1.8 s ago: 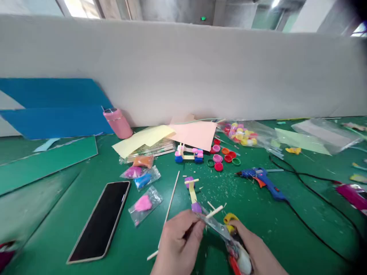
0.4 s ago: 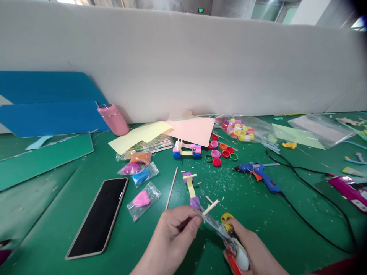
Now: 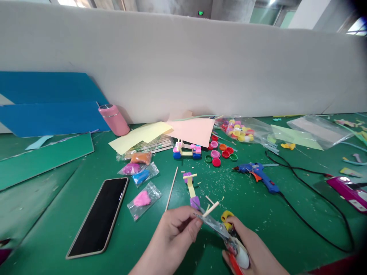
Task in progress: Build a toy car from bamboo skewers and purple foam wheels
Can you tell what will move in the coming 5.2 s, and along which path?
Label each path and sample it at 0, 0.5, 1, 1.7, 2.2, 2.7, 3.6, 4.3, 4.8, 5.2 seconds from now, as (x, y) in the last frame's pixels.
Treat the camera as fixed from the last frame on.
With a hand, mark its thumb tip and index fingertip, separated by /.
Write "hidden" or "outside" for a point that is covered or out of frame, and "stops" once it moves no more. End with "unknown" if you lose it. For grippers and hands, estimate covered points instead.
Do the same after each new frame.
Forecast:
scissors with red and yellow handles: (230, 241) (230, 242) (230, 243) (229, 239) (229, 243) (231, 247) (234, 244) (250, 199) stops
long bamboo skewer: (184, 232) (184, 230) (184, 232) (184, 230) (184, 235) (185, 244) (183, 252) (171, 234) (165, 240) (166, 244)
left hand: (202, 220)/(203, 236) (201, 213)/(198, 235) (203, 217)/(201, 236) (202, 214)/(198, 234) (202, 217)/(204, 231) (201, 230)/(202, 242) (197, 241)/(205, 252) (197, 218)/(202, 222) (195, 230)/(202, 231) (196, 233)/(205, 225)
right hand: (230, 259)/(224, 236) (226, 261)/(223, 237) (228, 262)/(225, 240) (230, 253)/(226, 238) (230, 258)/(226, 241) (227, 264)/(225, 239) (235, 265)/(226, 219) (252, 207)/(254, 192) (210, 226)/(204, 229) (209, 227)/(207, 237)

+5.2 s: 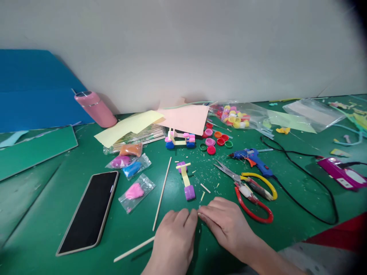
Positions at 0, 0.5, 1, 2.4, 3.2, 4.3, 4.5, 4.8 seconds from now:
scissors with red and yellow handles: (243, 185) (243, 185) (243, 185) (234, 203) (226, 217) (227, 218) stops
long bamboo skewer: (157, 237) (138, 223) stops
short bamboo skewer piece: hidden (205, 197) (206, 197) (191, 197) (192, 199) (194, 203) (192, 201) (190, 199)
left hand: (189, 222)/(198, 213) (171, 200)/(172, 199) (185, 204)/(187, 201) (193, 197)/(197, 203) (194, 202)/(196, 205) (194, 203)/(198, 209) stops
right hand: (202, 215)/(201, 224) (207, 198)/(201, 203) (206, 196)/(200, 200) (236, 218)/(231, 194) (233, 242)/(223, 207) (223, 235)/(227, 225) stops

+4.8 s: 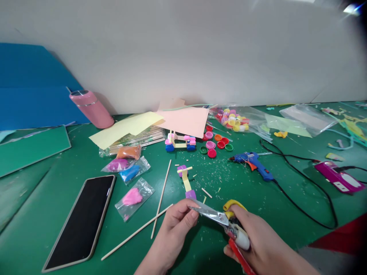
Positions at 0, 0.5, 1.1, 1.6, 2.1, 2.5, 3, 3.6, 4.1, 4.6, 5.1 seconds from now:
scissors with red and yellow handles: (232, 227) (248, 194) stops
short bamboo skewer piece: (206, 192) (206, 192) (206, 192) (207, 185) (196, 205) (197, 209) (210, 212) (198, 208) (200, 211) (196, 207) (194, 205)
short bamboo skewer piece: (193, 205) (189, 203) (189, 206) (191, 205) (190, 200) (193, 203) (202, 208) (193, 206) (196, 210) (193, 205) (191, 203)
left hand: (197, 211)/(202, 215) (189, 197)/(194, 202) (188, 196)/(191, 203) (194, 201)/(196, 203) (193, 201)/(197, 207) (199, 206)/(201, 212) (211, 203)/(211, 213) (200, 207)/(199, 213) (203, 209)/(201, 220) (198, 201)/(201, 210) (196, 200)/(199, 211)
right hand: (228, 246)/(233, 231) (248, 202)/(251, 192) (210, 192)/(206, 192) (214, 187)/(208, 189) (197, 198)/(192, 202) (197, 202)/(190, 203) (200, 199)/(203, 204) (196, 230)/(189, 191) (194, 228)/(186, 201) (194, 219)/(187, 195) (193, 223)/(186, 190)

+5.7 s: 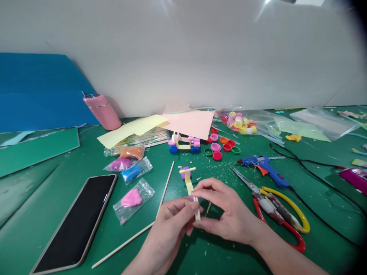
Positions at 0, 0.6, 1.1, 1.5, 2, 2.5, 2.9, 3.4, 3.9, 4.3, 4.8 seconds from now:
short bamboo skewer piece: (198, 208) (198, 210) (196, 207) (197, 208) (198, 209) (195, 211) (191, 203) (192, 202) (197, 215) (199, 207) (197, 200)
short bamboo skewer piece: (196, 209) (195, 210) (193, 208) (194, 208) (196, 210) (193, 211) (188, 202) (189, 201) (191, 213) (191, 207) (195, 196)
left hand: (200, 204)/(201, 216) (202, 203)/(195, 216) (198, 203)/(195, 215) (200, 204)/(195, 216) (201, 205)/(196, 216) (198, 203)/(193, 214) (194, 202)/(194, 211) (196, 204)/(194, 211) (198, 215)/(197, 225) (199, 205)/(198, 220) (195, 195)/(192, 209)
right hand: (195, 225)/(189, 196) (195, 232)/(189, 191) (196, 229)/(190, 195) (196, 228)/(190, 195) (197, 227)/(190, 201) (197, 236)/(190, 191) (193, 218)/(195, 218) (189, 221)/(199, 222) (202, 222)/(204, 226) (203, 214)/(200, 214) (197, 209)/(192, 199)

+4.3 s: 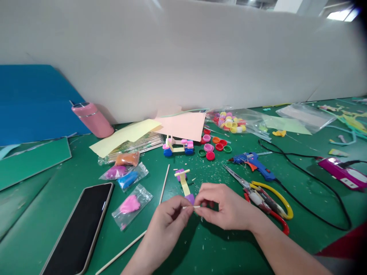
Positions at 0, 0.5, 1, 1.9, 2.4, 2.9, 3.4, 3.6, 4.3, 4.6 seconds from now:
short bamboo skewer piece: (188, 208) (190, 198) (190, 205) (194, 210) (188, 205) (191, 209) stops
left hand: (195, 206)/(194, 219) (190, 197)/(188, 210) (193, 201)/(190, 215) (200, 209)/(203, 216) (194, 203)/(194, 208) (197, 208)/(199, 215) (196, 208)/(196, 217) (196, 206)/(195, 216) (196, 207)/(196, 216) (195, 204)/(197, 211)
right hand: (199, 214)/(196, 213) (193, 210)/(188, 201) (196, 206)/(192, 205) (195, 202)/(193, 205) (189, 224)/(183, 193) (192, 226)/(185, 200) (190, 229)/(185, 199) (190, 231)/(185, 195) (192, 224)/(184, 200) (192, 223)/(184, 200)

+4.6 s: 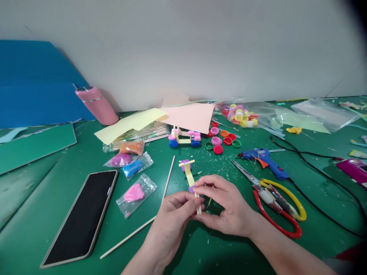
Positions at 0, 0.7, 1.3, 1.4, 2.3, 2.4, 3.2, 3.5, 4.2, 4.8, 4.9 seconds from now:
scissors with red and yellow handles: (263, 190) (263, 190) (262, 192) (262, 192) (250, 214) (250, 214) (248, 213) (248, 213) (248, 211) (238, 197) (239, 199)
short bamboo skewer piece: (199, 203) (197, 203) (198, 198) (198, 198) (203, 209) (203, 208) hidden hidden hidden (198, 196) (205, 201)
short bamboo skewer piece: (197, 204) (194, 203) (194, 198) (194, 198) (200, 208) (200, 207) hidden hidden hidden (195, 196) (202, 200)
left hand: (203, 198)/(204, 205) (201, 197)/(202, 207) (201, 200)/(205, 207) (201, 202)/(205, 207) (203, 215)/(213, 215) (203, 216)/(212, 215) (203, 215)/(210, 216) (202, 214)/(211, 214) (201, 212)/(210, 213) (201, 198)/(207, 212) (205, 203)/(209, 218)
right hand: (198, 216)/(191, 193) (207, 209)/(196, 190) (279, 205)/(275, 191) (280, 210)/(273, 189) (258, 228)/(247, 193) (258, 229)/(246, 194) (260, 224)/(244, 195) (259, 224)/(244, 195) (248, 223)/(246, 204) (229, 211)/(237, 203) (230, 213)/(239, 205)

